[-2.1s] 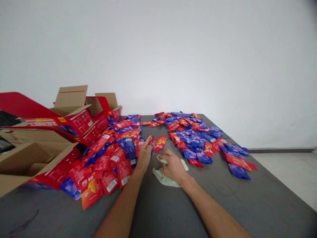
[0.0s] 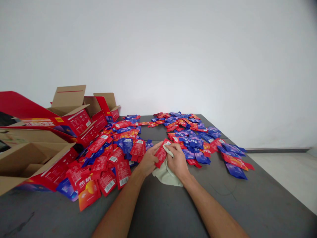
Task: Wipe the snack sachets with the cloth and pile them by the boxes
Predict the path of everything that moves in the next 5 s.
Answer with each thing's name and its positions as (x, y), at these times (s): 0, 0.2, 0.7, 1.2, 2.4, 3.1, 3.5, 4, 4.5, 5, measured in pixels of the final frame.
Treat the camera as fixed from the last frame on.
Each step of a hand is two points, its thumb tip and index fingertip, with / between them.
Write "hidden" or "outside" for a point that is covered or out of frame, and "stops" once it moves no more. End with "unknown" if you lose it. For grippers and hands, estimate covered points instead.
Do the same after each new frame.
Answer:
pale green cloth: (167, 175) (167, 175) (169, 173) (167, 173) (167, 175) (171, 182) (184, 191) (199, 191) (197, 189) (173, 176)
red snack sachet: (162, 153) (161, 149) (161, 155) (159, 149) (158, 161) (137, 140) (140, 151) stops
blue snack sachet: hidden hidden hidden hidden hidden hidden hidden (187, 155) (179, 156) (161, 152)
left hand: (160, 163)/(166, 142) (159, 161)/(163, 140) (162, 165)/(168, 144) (158, 151)/(157, 141) (162, 149)/(166, 144) (142, 145)/(141, 136) (153, 149)/(153, 141) (190, 154)/(184, 152) (178, 158)/(174, 153) (163, 161)/(163, 145)
right hand: (169, 153)/(164, 146) (164, 159)/(157, 152) (171, 153)/(165, 145) (172, 152)/(166, 144) (167, 157)/(160, 149) (169, 163)/(161, 158) (182, 167)/(175, 160) (198, 162)/(194, 157) (194, 160)/(190, 153) (170, 153)/(164, 146)

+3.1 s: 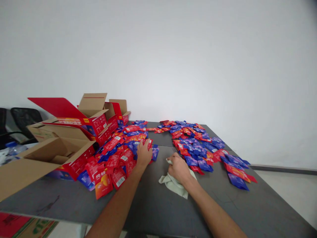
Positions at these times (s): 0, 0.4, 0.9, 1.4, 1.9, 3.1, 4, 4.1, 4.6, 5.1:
pale green cloth: (175, 184) (187, 193) (200, 195) (198, 193) (177, 179) (178, 173) (173, 177) (173, 176) (174, 176) (177, 176)
red snack sachet: (146, 143) (148, 153) stops
blue snack sachet: hidden hidden (199, 162) (192, 162) (170, 152) (177, 149) (176, 144) (176, 142) (177, 146) (177, 150)
left hand: (150, 149)/(149, 140) (160, 152)/(160, 146) (193, 160)/(187, 159) (182, 163)/(179, 158) (168, 164)/(169, 149) (169, 159)/(169, 150) (170, 155)/(170, 151) (169, 153)/(169, 150) (169, 160)/(169, 147) (169, 165)/(173, 152)
right hand: (174, 166)/(167, 161) (186, 170)/(179, 164) (201, 168)/(197, 164) (197, 166)/(193, 159) (175, 157)/(170, 150) (181, 157)/(177, 147) (173, 159)/(169, 151) (173, 160)/(167, 153) (176, 159)/(171, 152) (181, 158)/(176, 148)

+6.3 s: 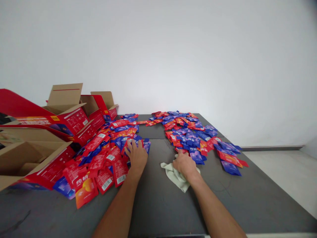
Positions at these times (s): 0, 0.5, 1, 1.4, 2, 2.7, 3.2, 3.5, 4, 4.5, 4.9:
pale green cloth: (177, 177) (175, 180) (173, 178) (170, 179) (171, 172) (168, 174) (167, 175) (172, 172) (173, 175) (182, 166) (182, 166)
blue snack sachet: (140, 143) (140, 166) (140, 166) (140, 166) (140, 166) (140, 166) (140, 166) (140, 166) (140, 166) (134, 178) (127, 162)
red snack sachet: (181, 152) (164, 153) (159, 153) (170, 147) (164, 146) (163, 147) (164, 145) (165, 152) (159, 149) (124, 150) hidden
left hand: (143, 149)/(140, 141) (162, 156)/(162, 150) (158, 158)/(160, 148) (164, 160)/(164, 145) (163, 154)/(159, 143) (161, 149)/(161, 146) (157, 147)/(164, 142) (163, 162)/(167, 146) (159, 151)/(159, 143) (135, 153)/(138, 142) (126, 155)/(124, 147)
right hand: (176, 162)/(180, 153) (170, 163)/(163, 154) (170, 155)/(166, 148) (163, 157)/(157, 152) (167, 154)/(162, 147) (169, 150)/(164, 144) (163, 157)/(156, 152) (174, 150)/(170, 142) (173, 159)/(169, 154) (147, 173)/(152, 163) (141, 158)/(143, 147)

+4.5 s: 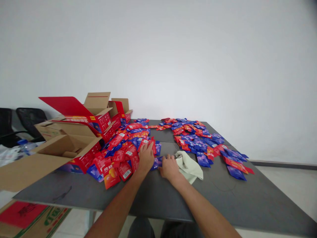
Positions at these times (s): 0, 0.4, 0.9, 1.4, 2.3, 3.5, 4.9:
pale green cloth: (189, 167) (189, 167) (189, 167) (189, 167) (190, 178) (185, 157) (185, 161)
blue snack sachet: (157, 163) (147, 155) hidden hidden hidden hidden hidden
red snack sachet: hidden hidden hidden hidden (186, 146) (179, 141) (176, 147)
left hand: (150, 150)/(153, 142) (142, 152)/(141, 145) (144, 146)/(143, 139) (149, 142)/(147, 137) (180, 146)/(184, 140) (175, 154)/(176, 144) (174, 148)/(174, 142)
right hand: (160, 168)/(164, 161) (154, 157)/(155, 147) (148, 147)/(148, 137) unknown

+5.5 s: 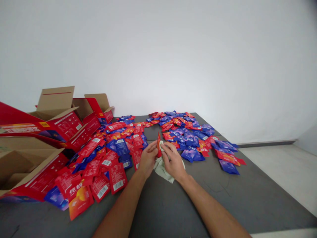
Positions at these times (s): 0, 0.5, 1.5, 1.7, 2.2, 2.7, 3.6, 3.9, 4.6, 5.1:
pale green cloth: (165, 169) (167, 170) (172, 167) (173, 168) (173, 171) (172, 173) (170, 172) (170, 171) (171, 167) (167, 170)
red snack sachet: (158, 145) (164, 145) (143, 142) (139, 142) (136, 151) stops
red snack sachet: (175, 145) (175, 145) (175, 145) (175, 145) (170, 146) (162, 149) (161, 149) (160, 151) (161, 144) (158, 148)
right hand: (164, 153)/(160, 145) (162, 156)/(155, 152) (168, 157)/(162, 156) (172, 155)/(169, 147) (169, 159)/(165, 150) (169, 156)/(167, 150) (166, 152)/(161, 147) (166, 153)/(160, 148) (162, 158)/(154, 152) (167, 152)/(164, 145)

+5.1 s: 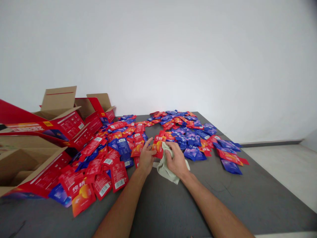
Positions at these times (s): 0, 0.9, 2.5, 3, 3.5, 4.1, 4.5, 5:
red snack sachet: (158, 147) (160, 154) (160, 145) (139, 140) stops
blue snack sachet: hidden hidden (179, 146) (179, 146) (175, 147) (163, 154) (161, 151) (161, 145)
left hand: (158, 152)/(153, 139) (164, 151)/(165, 142) (158, 147)/(160, 139) (142, 145)/(140, 138) (154, 151)/(155, 143) (160, 159)/(162, 148) (158, 158)/(162, 151) (161, 160)/(162, 139)
right hand: (168, 151)/(165, 144) (166, 152)/(162, 145) (166, 155)/(159, 150) (171, 157)/(166, 156) (171, 157)/(171, 149) (170, 155)/(165, 149) (169, 151)/(168, 145) (163, 156)/(157, 153)

